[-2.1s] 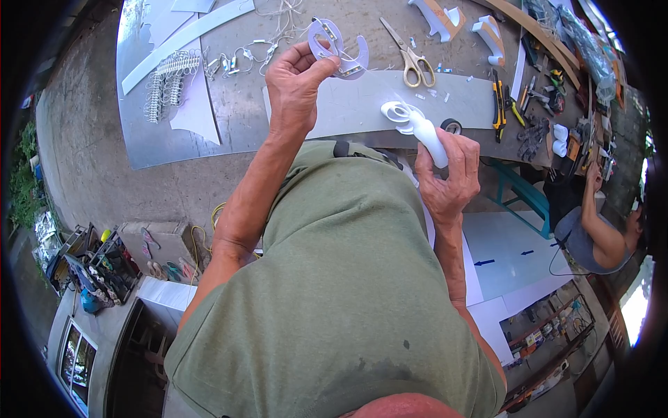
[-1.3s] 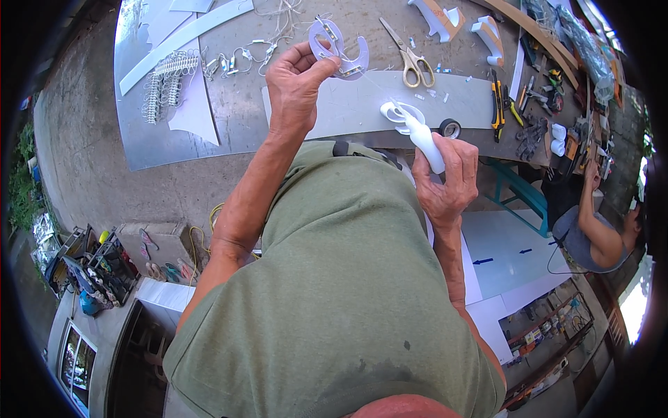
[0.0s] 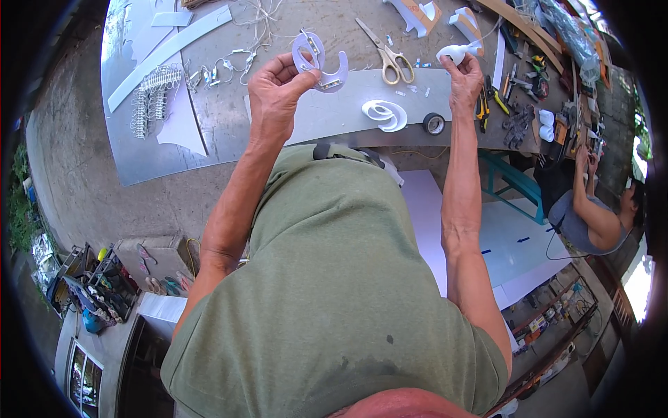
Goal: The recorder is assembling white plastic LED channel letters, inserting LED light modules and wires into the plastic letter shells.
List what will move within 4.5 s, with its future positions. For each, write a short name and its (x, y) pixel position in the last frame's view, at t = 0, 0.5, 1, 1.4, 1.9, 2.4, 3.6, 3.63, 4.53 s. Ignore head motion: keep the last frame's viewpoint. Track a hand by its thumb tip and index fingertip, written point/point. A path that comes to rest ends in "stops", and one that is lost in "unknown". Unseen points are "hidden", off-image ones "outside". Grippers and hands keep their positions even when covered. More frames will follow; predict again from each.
white plastic letter e with LED modules: (317, 62) (325, 65) (346, 74) (352, 76) (355, 81) (357, 85) (359, 96) stops
left hand: (314, 73)/(308, 55) (322, 77)/(315, 57) (344, 87)/(332, 58) (350, 90)/(342, 62) (349, 96)/(343, 65) (352, 101)/(348, 66) (353, 107)/(350, 73) (353, 107)/(350, 73) (358, 111)/(356, 77)
right hand: (442, 57)/(453, 50) (447, 68)/(459, 63) (356, 88)/(365, 48) (358, 90)/(366, 52) (365, 95)/(372, 55) (362, 94)/(362, 53) (365, 101)/(367, 64) (366, 101)/(367, 64) (367, 102)/(365, 70)

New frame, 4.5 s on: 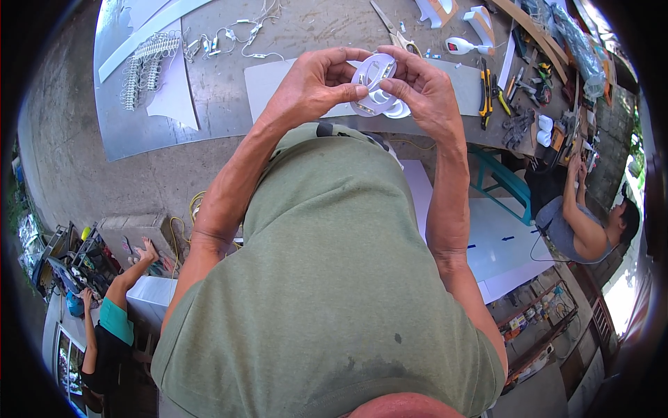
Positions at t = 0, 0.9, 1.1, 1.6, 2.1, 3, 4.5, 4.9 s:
left hand: (369, 93)/(370, 58) (358, 90)/(365, 62) stops

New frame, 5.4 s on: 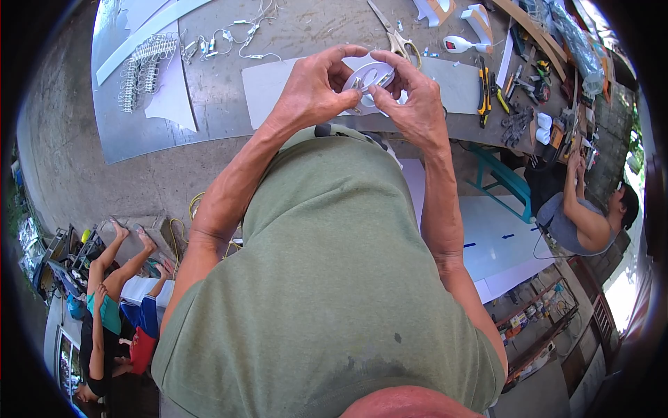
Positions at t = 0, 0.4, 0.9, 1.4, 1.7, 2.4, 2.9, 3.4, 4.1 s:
white plastic letter e with LED modules: (368, 83) (370, 81) (365, 75) (341, 50) (350, 46) (374, 39) (387, 58) (399, 80) (396, 93)
left hand: (357, 95)/(364, 55) (358, 94)/(365, 54) (352, 85)/(354, 51) (333, 74)/(320, 31) (342, 72)/(322, 29) (367, 67)/(349, 22) (376, 76)/(361, 33) (391, 94)/(382, 50) (387, 110)/(382, 59)
right hand: (375, 91)/(375, 55) (372, 91)/(372, 54) (364, 82)/(363, 47) (344, 56)/(334, 19) (351, 53)/(336, 17) (374, 49)/(363, 8) (385, 66)/(380, 21) (405, 90)/(402, 44) (403, 102)/(400, 58)

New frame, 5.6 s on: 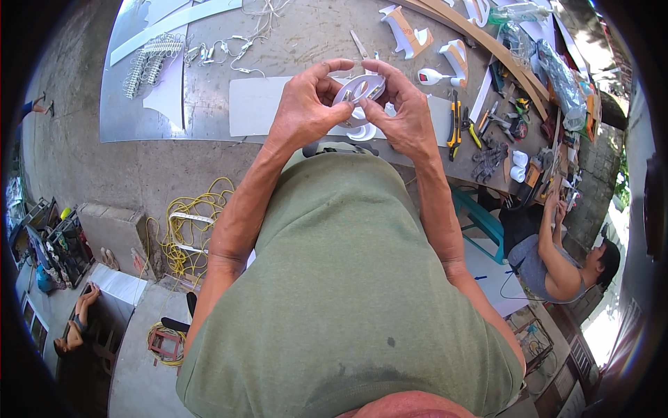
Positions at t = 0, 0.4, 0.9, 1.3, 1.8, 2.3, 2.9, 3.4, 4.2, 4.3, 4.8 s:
white plastic letter e with LED modules: (359, 95) (358, 97) (346, 102) (339, 101) (341, 94) (340, 78) (343, 74) (345, 77) (341, 83) (338, 81) (341, 90)
left hand: (349, 105)/(351, 68) (347, 106)/(350, 68) (333, 112)/(343, 77) (327, 114)/(338, 79) (326, 105)/(338, 74) (325, 87)/(329, 56) (331, 86)/(332, 54) (330, 88)/(332, 55) (329, 94)/(335, 62) (327, 95)/(333, 62) (328, 100)/(338, 66)
right hand: (363, 104)/(365, 65) (364, 104)/(368, 66) (348, 110)/(357, 73) (338, 110)/(349, 74) (342, 104)/(352, 69) (342, 85)/(351, 53) (344, 83)/(352, 49) (345, 85)/(354, 51) (343, 90)/(356, 56) (340, 90)/(355, 53) (342, 98)/(356, 65)

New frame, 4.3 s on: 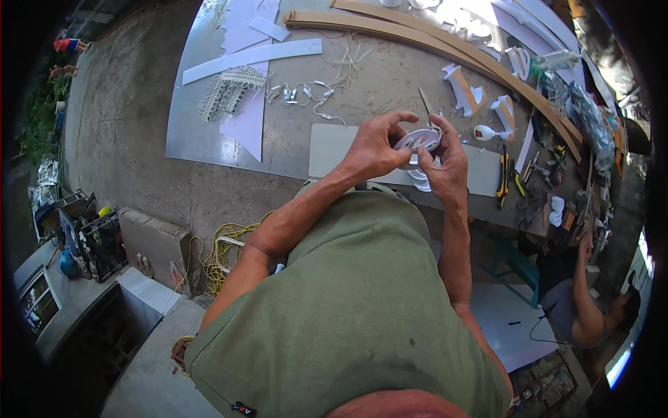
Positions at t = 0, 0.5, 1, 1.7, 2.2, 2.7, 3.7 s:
white plastic letter e with LED modules: (419, 141) (421, 150) (420, 150) (423, 151) stops
right hand: (420, 149)/(433, 117) (422, 157)/(434, 129) (418, 159)/(431, 129) (424, 160)/(437, 130) stops

